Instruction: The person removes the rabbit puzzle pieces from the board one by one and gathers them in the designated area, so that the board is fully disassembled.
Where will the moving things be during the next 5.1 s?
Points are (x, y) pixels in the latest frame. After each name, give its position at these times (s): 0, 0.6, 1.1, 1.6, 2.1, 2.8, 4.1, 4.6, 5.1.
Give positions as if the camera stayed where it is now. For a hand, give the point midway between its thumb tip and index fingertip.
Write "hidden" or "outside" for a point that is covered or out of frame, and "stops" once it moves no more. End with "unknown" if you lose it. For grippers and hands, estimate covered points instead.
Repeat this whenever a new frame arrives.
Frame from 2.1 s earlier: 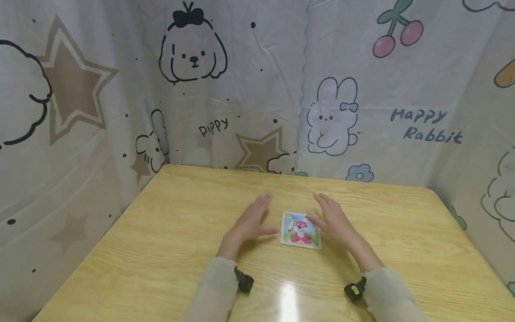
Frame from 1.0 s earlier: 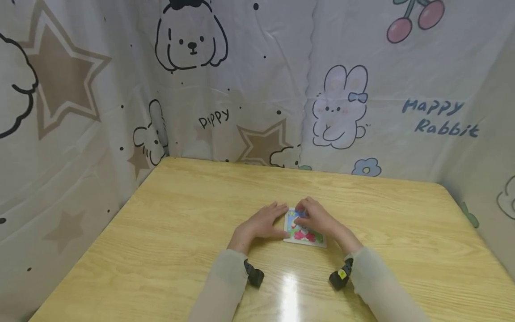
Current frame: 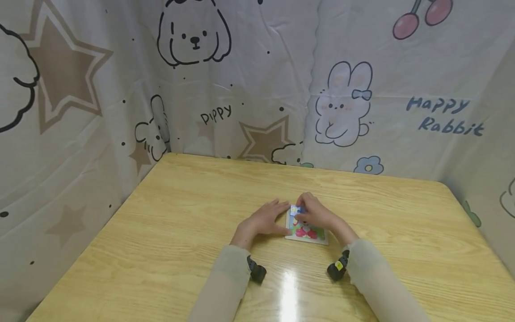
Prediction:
blue corner puzzle piece with yellow-green pattern: (295, 211) (295, 209) (302, 211) (318, 214) (332, 215) (339, 217) hidden hidden hidden
right hand: (294, 209) (294, 207) (304, 206) (319, 209) (333, 211) (338, 214) (300, 211) stops

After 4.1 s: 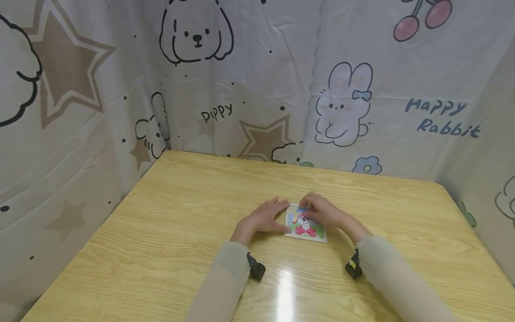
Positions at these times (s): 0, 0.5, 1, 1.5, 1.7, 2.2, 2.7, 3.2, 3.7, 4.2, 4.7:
blue puzzle piece with red patch: (303, 211) (302, 210) (303, 211) (304, 209) (304, 209) (305, 209) (317, 211) (331, 213) (346, 215) (353, 217) (353, 217)
right hand: (300, 210) (298, 209) (299, 208) (303, 207) (305, 206) (306, 205) (318, 207) (332, 208) (346, 212) (353, 214) (352, 213)

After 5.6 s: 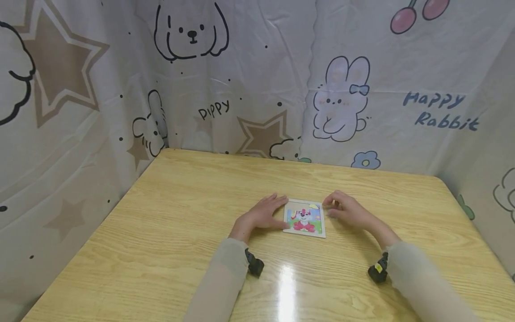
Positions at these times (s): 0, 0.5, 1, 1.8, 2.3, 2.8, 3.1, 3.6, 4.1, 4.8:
blue corner puzzle piece with yellow cloud: (315, 208) (315, 208) (314, 209) (313, 208) (316, 208) (333, 211) (342, 212) (357, 214) (369, 216) (369, 215)
right hand: (323, 207) (310, 209) (310, 209) (311, 205) (314, 202) (332, 203) (341, 205) (355, 208) (366, 209) (365, 209)

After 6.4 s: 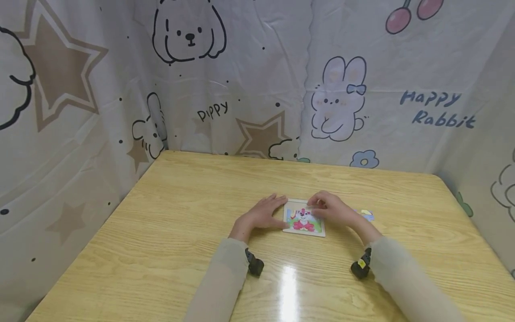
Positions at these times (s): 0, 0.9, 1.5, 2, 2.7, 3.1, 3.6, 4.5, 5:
blue puzzle piece with rabbit ear: (292, 215) (292, 215) (293, 214) (296, 214) (315, 217) (327, 220) (335, 222) stops
right hand: (308, 207) (291, 211) (292, 209) (297, 209) (316, 212) (327, 215) (334, 217) (335, 219) (329, 217)

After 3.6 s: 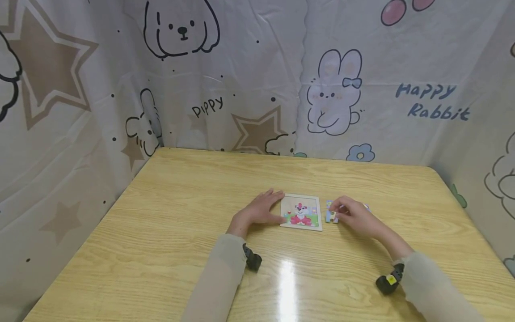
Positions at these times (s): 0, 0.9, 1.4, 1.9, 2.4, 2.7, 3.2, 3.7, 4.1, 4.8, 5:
puzzle piece with rabbit face: (301, 210) (301, 210) (301, 210) (301, 210) (301, 209) (301, 210) (299, 209) (299, 209) (306, 208) (326, 213) (331, 214)
right hand: (331, 212) (332, 214) (325, 211) (307, 208) (298, 207) (299, 207) (298, 205) (299, 203) (307, 203) (326, 206) (331, 207)

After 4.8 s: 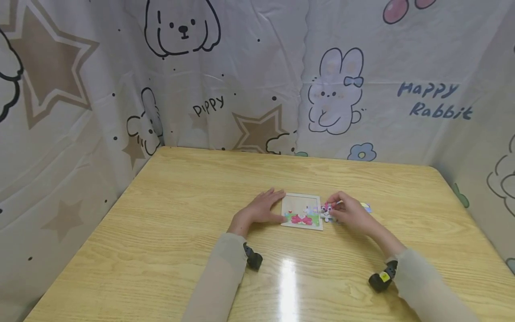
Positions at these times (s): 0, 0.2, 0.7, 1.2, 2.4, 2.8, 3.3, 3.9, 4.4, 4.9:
puzzle piece with rabbit face: (327, 212) (332, 213) (345, 216) (354, 218) (352, 225) hidden hidden hidden hidden hidden
right hand: (327, 206) (332, 207) (344, 210) (354, 212) (335, 209) (319, 205) (310, 207) (311, 206) stops

